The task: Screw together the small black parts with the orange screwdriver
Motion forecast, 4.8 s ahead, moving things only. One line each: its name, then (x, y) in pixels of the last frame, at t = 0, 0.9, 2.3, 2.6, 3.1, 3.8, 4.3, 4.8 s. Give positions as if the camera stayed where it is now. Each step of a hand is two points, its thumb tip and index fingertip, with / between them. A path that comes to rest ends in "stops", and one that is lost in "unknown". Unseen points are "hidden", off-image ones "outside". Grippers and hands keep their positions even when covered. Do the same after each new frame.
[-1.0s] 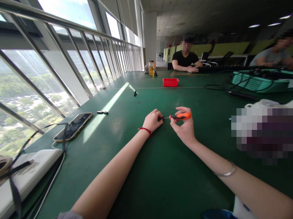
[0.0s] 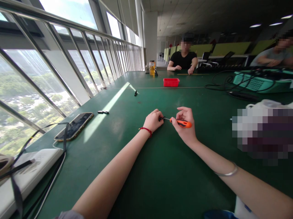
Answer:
orange and black screwdriver: (178, 122) (181, 104) (173, 106) (173, 106) (170, 107) stops
left hand: (161, 120)/(162, 120) (164, 122)/(164, 118) (168, 123)/(165, 123) stops
right hand: (173, 119)/(177, 111) (181, 94)/(185, 102) (172, 97)/(176, 100) (170, 92)/(174, 102) (167, 96)/(173, 102) (167, 97)/(170, 98) (168, 98)/(170, 100) (165, 100)/(168, 100)

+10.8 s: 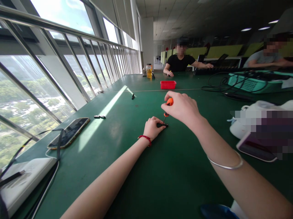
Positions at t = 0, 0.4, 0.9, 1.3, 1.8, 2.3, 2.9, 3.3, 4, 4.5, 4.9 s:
orange and black screwdriver: (167, 112) (167, 111) (167, 112) (167, 112) (167, 112) (164, 111) (163, 115) (163, 114) (161, 116) (166, 111) (168, 112)
right hand: (163, 104)/(167, 104) (165, 103)/(167, 102) (163, 101)/(167, 105) (162, 101)/(167, 106) (165, 101)/(167, 102) (164, 104)/(166, 104) (160, 105)/(163, 109) (160, 105)/(162, 109) (158, 108)/(160, 112) (165, 100)/(168, 105) (167, 100)/(170, 105)

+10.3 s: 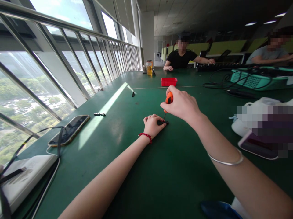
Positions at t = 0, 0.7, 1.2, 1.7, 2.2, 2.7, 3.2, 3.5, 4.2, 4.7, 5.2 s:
orange and black screwdriver: (166, 109) (167, 109) (166, 110) (167, 110) (171, 109) (173, 108) stops
right hand: (164, 102)/(167, 98) (164, 99)/(167, 100) (162, 100)/(166, 100) (163, 98)/(166, 102) (171, 97)/(173, 104) (173, 98)/(175, 103) (172, 92)/(175, 100) (172, 92)/(175, 101) (172, 93)/(175, 101) (173, 95)/(174, 97) (171, 95)/(176, 101)

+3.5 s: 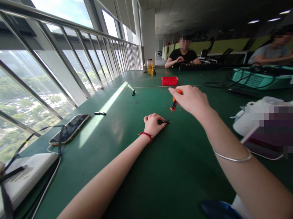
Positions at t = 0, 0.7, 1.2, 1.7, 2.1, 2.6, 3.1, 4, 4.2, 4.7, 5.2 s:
orange and black screwdriver: (174, 105) (175, 106) (174, 106) (174, 106) (175, 107) (175, 106) (175, 106) (178, 95) (173, 112) (171, 115) (172, 114)
small black plastic part: (163, 122) (163, 122) (163, 121) (163, 121) (163, 121) (163, 121) (163, 122) (163, 122) (163, 122) (168, 120) (170, 120)
right hand: (173, 91)/(176, 100) (173, 92)/(176, 100) (174, 94)/(175, 96) (172, 94)/(177, 100) (172, 93)/(176, 99) (174, 94)/(176, 93) (173, 96)/(176, 94) (177, 93)/(176, 96) (177, 116)/(173, 114) (172, 123)/(169, 120) (174, 121)/(170, 119)

